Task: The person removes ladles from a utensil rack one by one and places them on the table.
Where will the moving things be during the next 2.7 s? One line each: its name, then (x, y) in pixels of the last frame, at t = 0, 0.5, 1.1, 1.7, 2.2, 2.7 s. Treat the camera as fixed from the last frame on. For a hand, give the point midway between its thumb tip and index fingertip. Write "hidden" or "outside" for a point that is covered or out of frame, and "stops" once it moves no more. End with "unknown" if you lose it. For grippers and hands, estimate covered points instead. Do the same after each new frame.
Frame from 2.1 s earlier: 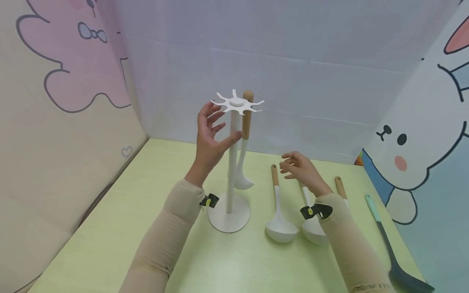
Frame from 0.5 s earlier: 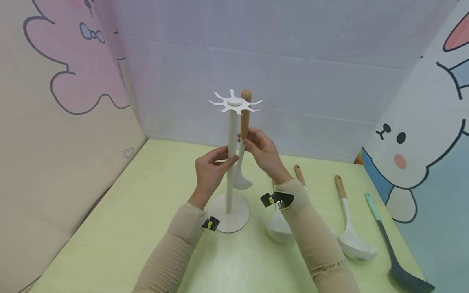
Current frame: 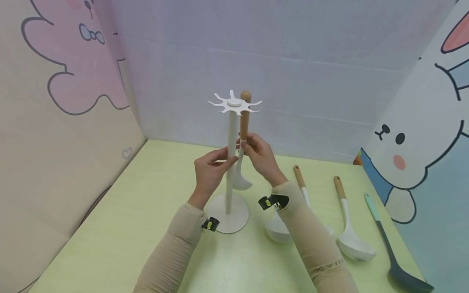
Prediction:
white ladle with wooden handle: (243, 146) (244, 145) (246, 147) (250, 149) (252, 150) (253, 153)
right hand: (239, 140) (240, 141) (242, 141) (246, 144) (249, 146) (249, 149)

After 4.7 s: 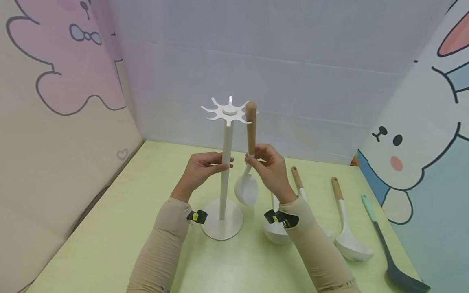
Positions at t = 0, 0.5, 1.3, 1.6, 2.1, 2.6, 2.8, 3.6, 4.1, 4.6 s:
white ladle with wooden handle: (251, 156) (251, 157) (254, 157) (256, 158) (259, 157) (261, 158) (262, 159) (260, 168) (257, 173) (255, 178)
right hand: (248, 154) (248, 155) (250, 156) (252, 156) (254, 155) (257, 154) (257, 155) (257, 160) (255, 165) (252, 168)

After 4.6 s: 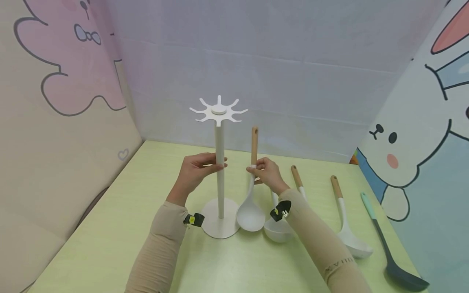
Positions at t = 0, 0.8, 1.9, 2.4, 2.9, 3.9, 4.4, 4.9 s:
white ladle with wooden handle: (253, 177) (251, 184) (251, 191) (250, 194) (250, 196) (250, 199) stops
right hand: (249, 167) (247, 173) (246, 181) (246, 183) (246, 185) (247, 189) stops

